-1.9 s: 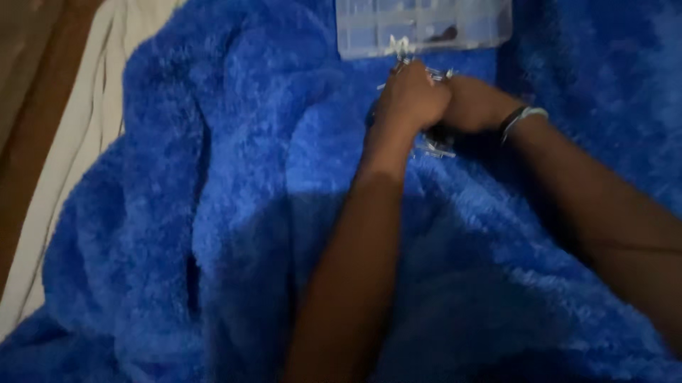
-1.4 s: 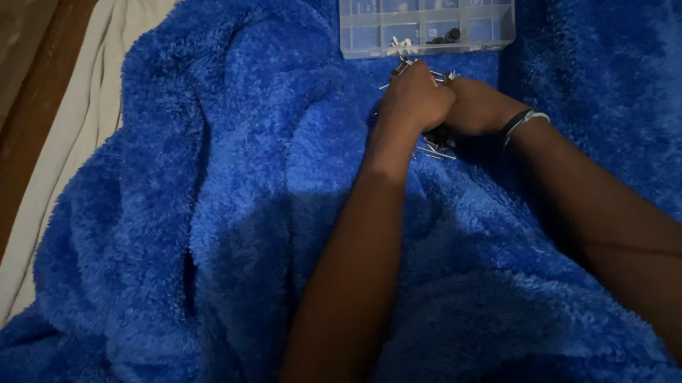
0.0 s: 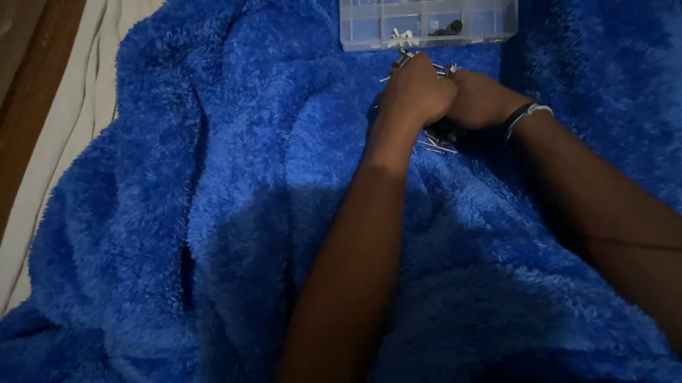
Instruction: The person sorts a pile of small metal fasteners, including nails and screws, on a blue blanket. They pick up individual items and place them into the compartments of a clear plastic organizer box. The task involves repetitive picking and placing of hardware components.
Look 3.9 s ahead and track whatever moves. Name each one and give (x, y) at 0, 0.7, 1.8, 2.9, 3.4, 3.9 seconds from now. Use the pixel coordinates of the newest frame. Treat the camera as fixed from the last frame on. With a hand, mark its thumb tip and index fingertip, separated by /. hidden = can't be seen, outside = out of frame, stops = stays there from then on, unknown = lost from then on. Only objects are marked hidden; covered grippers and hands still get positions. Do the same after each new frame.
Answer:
left hand: (443, 85)/(428, 81) (451, 69)/(430, 64) (440, 70)/(422, 66) (424, 56)/(422, 48) (430, 58)/(424, 55) (429, 63)/(422, 52)
right hand: (434, 112)/(436, 110) (439, 101)/(440, 96) (441, 81)/(436, 86) (436, 61)/(440, 79) (438, 59)/(442, 79) (437, 66)/(435, 80)

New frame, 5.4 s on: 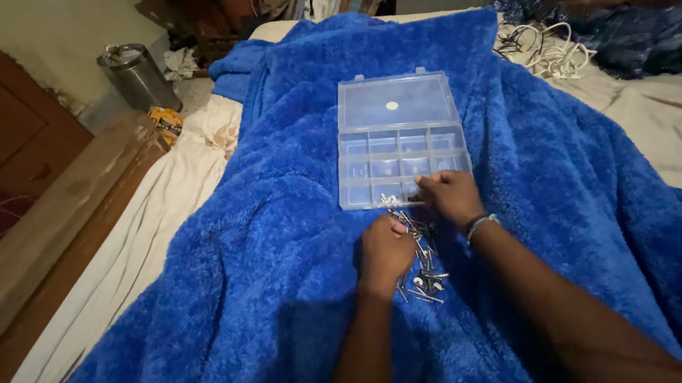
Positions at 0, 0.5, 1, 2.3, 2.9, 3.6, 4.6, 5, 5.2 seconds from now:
white cable clip with nail: hidden (391, 232) hidden (416, 237) (419, 235) stops
left hand: (403, 233)/(400, 229) (396, 232)/(386, 229) (398, 235)/(395, 232) (410, 233)/(414, 229) (415, 232)/(414, 226) (418, 231)/(412, 227) (419, 229)/(414, 226) (412, 225)/(415, 226) (413, 223)/(414, 228)
right hand: (418, 179)/(422, 190) (429, 233)/(427, 239) (423, 249)/(420, 248) (421, 237)/(422, 240) (426, 235)/(421, 237) (421, 232)/(422, 239) stops

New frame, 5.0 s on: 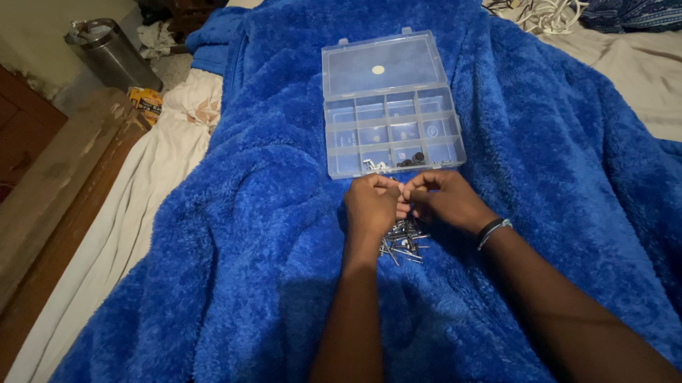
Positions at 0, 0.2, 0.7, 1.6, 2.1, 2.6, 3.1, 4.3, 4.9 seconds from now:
white cable clip with nail: (403, 191) (404, 191) (405, 190) (412, 182) (416, 178) (398, 148) hidden hidden hidden
left hand: (397, 186)/(401, 187) (398, 185)/(400, 190) (401, 184)/(401, 188) (395, 182)/(391, 186) (382, 183)/(376, 184) (382, 181)/(372, 184) (388, 188)/(377, 193) (380, 182)/(375, 192) (376, 181)/(374, 187)
right hand: (408, 192)/(406, 197) (407, 191)/(406, 199) (408, 191)/(408, 198) (420, 186)/(419, 197) (423, 177)/(422, 192) (401, 149)/(398, 156) (433, 175)/(426, 179) (400, 203)/(393, 204) (381, 248)/(373, 211)

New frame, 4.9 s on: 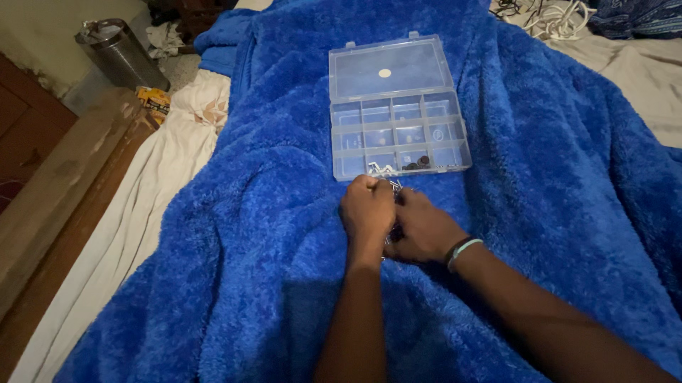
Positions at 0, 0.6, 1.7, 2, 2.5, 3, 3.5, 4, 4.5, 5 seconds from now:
right hand: (386, 250)/(379, 213) (401, 218)/(398, 213) (394, 237)/(390, 228) (397, 216)/(394, 215) (402, 211)/(392, 206) (400, 221)/(402, 217) (407, 225)/(406, 225) (430, 257)/(425, 247) (431, 241)/(429, 236) (428, 248)/(428, 238)

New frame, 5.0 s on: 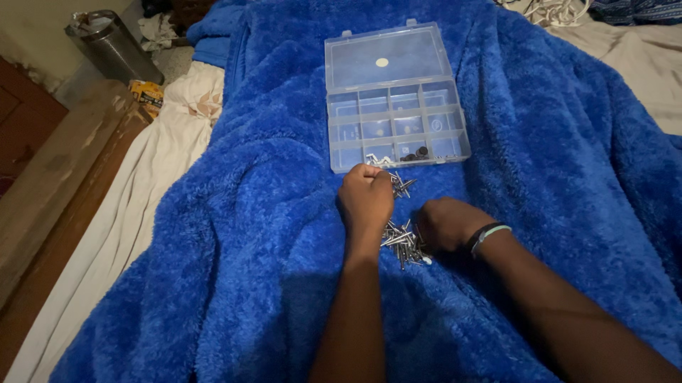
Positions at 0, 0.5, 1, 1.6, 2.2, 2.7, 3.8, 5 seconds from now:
white cable clip with nail: (427, 260) (427, 260) (427, 260) (427, 260) (427, 260) hidden hidden (407, 201)
left hand: (381, 175)/(383, 176) (385, 174)/(384, 174) (386, 176)/(387, 177) (384, 175)/(384, 177) (384, 175)/(384, 176) (384, 175)/(384, 175) (388, 175)/(387, 176) (406, 176)/(407, 178)
right hand: (427, 241)/(427, 231) (427, 241)/(428, 234) (426, 235)/(426, 228) (433, 236)/(432, 241) (425, 226)/(417, 223) (424, 236)/(422, 229) (427, 249)/(425, 238) (411, 202)/(425, 199)

